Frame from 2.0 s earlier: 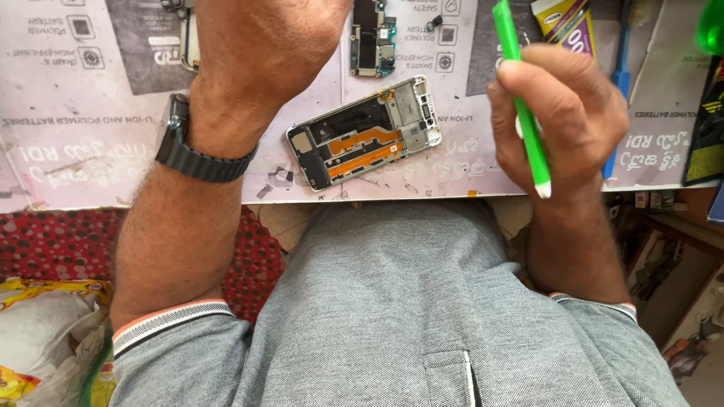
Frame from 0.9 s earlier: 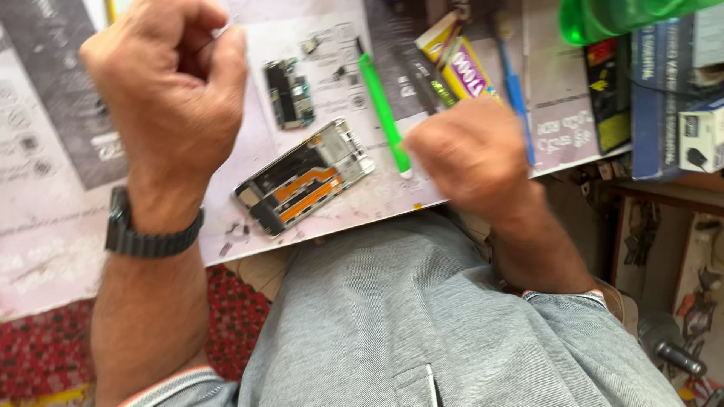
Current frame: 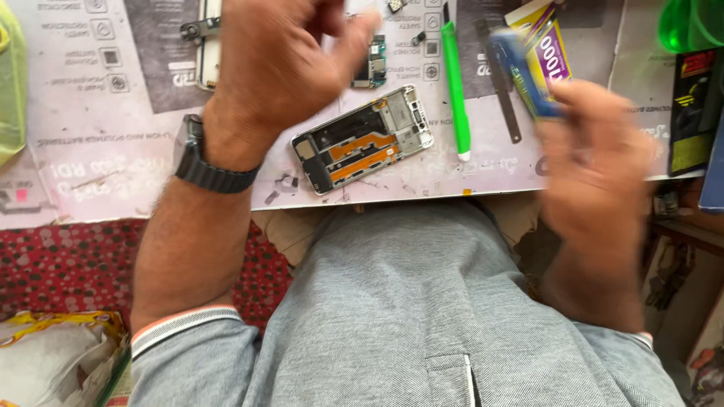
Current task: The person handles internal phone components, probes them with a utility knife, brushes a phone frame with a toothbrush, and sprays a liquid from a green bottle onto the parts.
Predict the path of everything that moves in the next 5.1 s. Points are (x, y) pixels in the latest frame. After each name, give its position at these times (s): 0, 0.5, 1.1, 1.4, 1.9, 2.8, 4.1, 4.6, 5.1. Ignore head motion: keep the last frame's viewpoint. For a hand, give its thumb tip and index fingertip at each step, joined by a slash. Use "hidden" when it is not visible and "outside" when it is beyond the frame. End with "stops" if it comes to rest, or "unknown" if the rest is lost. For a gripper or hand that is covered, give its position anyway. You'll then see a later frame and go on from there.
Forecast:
blue toothbrush: (541, 96) (509, 64) (484, 140) (483, 138) (494, 151) (487, 158) (461, 148) (452, 166) (432, 226)
phone frame with orange flex cables: (362, 139) (362, 139) (367, 130) (365, 133) (362, 132) (366, 139) (382, 126) stops
left hand: (369, 15)/(342, 34) (388, 169)/(365, 90) (370, 171)/(356, 91) (367, 168)/(355, 91) (364, 169)/(356, 110) (364, 168)/(351, 125) (416, 284)/(391, 271) (396, 185)/(389, 196) (399, 189)/(393, 199)
right hand: (544, 120)/(562, 92) (497, 80)/(510, 48) (490, 170)/(481, 126) (508, 156)/(482, 123) (504, 165)/(457, 139) (495, 162)/(458, 149) (464, 161)/(475, 132) (467, 184)/(468, 158) (458, 224)/(444, 206)

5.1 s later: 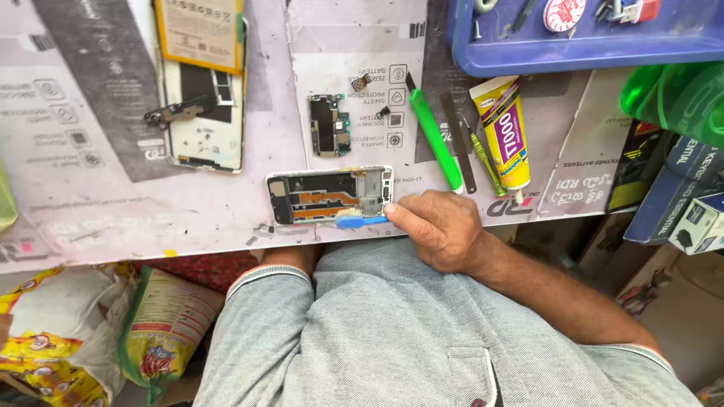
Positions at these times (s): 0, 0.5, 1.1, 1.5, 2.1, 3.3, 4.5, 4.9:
blue toothbrush: (382, 219) (392, 180) (382, 169) (381, 169) (384, 129) (456, 120) (433, 126) (427, 130)
left hand: (374, 164)/(368, 173) (374, 174)/(368, 182) (377, 172)/(372, 178) (375, 172)/(371, 178) (370, 162)/(367, 162) (393, 182)/(377, 117) (368, 188)/(344, 106) (363, 182)/(340, 93)
right hand: (412, 218)/(390, 204) (417, 185)/(399, 160) (402, 171)/(383, 149) (409, 171)/(385, 148) (396, 134)/(395, 116) (473, 140)/(473, 119) (454, 145)/(448, 128) (424, 133)/(428, 112)

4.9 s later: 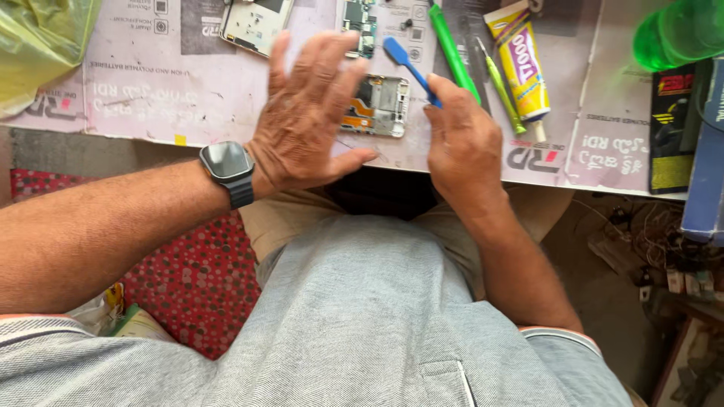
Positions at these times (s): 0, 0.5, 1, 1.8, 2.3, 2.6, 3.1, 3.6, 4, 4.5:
blue toothbrush: (428, 90) (414, 107) (443, 83) (449, 95) (452, 102) (456, 101) (446, 99) (436, 98) (436, 84) (432, 97)
left hand: (370, 159)/(360, 61) (368, 156)/(355, 91) (365, 137)/(358, 68) (353, 132)/(355, 46) (353, 130)/(354, 44) (353, 131)/(354, 45) stops
right hand: (425, 100)/(428, 66) (417, 119)/(422, 92) (441, 102)/(445, 70) (470, 122)/(448, 85) (475, 122)/(440, 86) (479, 126)/(440, 88) (465, 122)/(428, 87) (460, 111)/(428, 81) (461, 105)/(431, 73) (455, 118)/(421, 89)

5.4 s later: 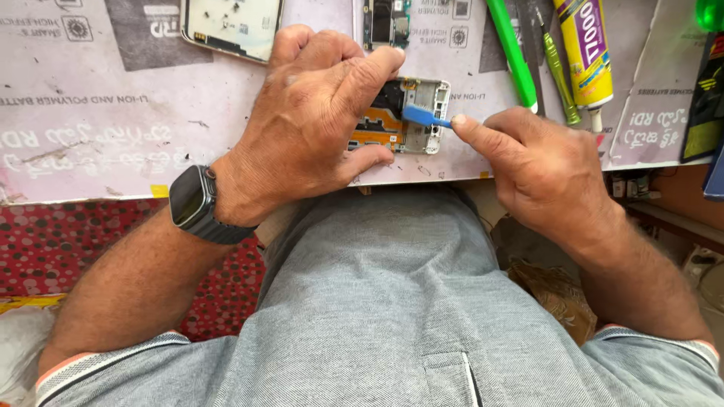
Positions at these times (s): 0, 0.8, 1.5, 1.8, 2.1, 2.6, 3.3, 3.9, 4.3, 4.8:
blue toothbrush: (464, 127) (474, 147) (471, 152) (471, 148) (465, 140) (476, 153) (490, 152) (511, 154) (503, 150) (506, 148)
left hand: (388, 159)/(395, 57) (387, 159)/(400, 59) (382, 160)/(375, 118) (385, 159)/(380, 104) (386, 157)/(390, 68) (381, 158)/(377, 120) (384, 155)/(375, 118) stops
right hand: (494, 135)/(461, 109) (504, 170)/(465, 141) (512, 165)/(472, 139) (507, 165)/(465, 140) (491, 160)/(458, 135) (505, 172)/(470, 146) (525, 166)/(485, 145) (541, 162)/(500, 143) (535, 161)/(497, 143) (528, 160)/(491, 140)

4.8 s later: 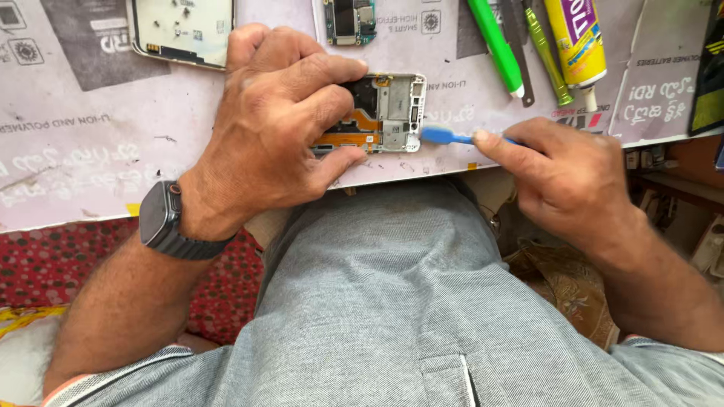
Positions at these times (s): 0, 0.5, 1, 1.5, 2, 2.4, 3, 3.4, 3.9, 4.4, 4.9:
blue toothbrush: (491, 140) (494, 142) (482, 142) (486, 118) (489, 90) (497, 82) (484, 97) (478, 98) (478, 93) (482, 82) (486, 83)
right hand: (516, 151)/(473, 133) (520, 157)/(479, 133) (514, 164)/(478, 138) (515, 129)/(477, 108) (517, 112)/(481, 83) (524, 103)/(487, 75) (518, 103)/(474, 78) (512, 113)/(468, 86) (508, 113)/(470, 90) (508, 97)/(472, 78) (513, 103)/(475, 77)

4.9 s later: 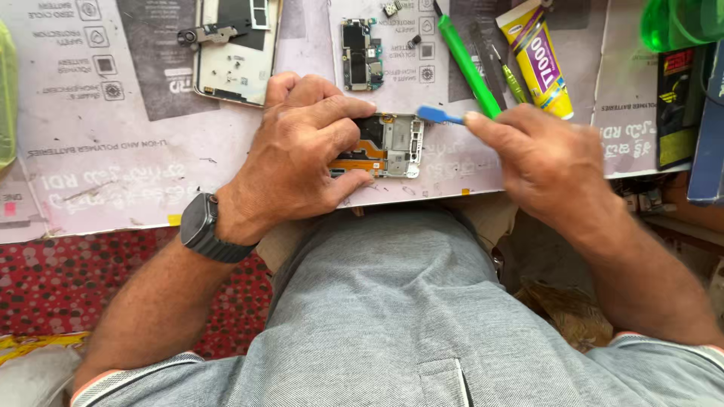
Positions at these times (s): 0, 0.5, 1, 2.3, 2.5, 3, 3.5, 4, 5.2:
blue toothbrush: (475, 122) (455, 122) (464, 128) (473, 149) (468, 139) (452, 137) (453, 141) (445, 170) (461, 176)
right hand: (499, 138)/(466, 118) (483, 136)/(449, 118) (485, 139)/(462, 121) (478, 167)/(481, 144) (473, 149)/(469, 130) (472, 140)/(459, 134) (466, 152)/(459, 140) (466, 174)/(454, 165) (480, 182)/(465, 170)

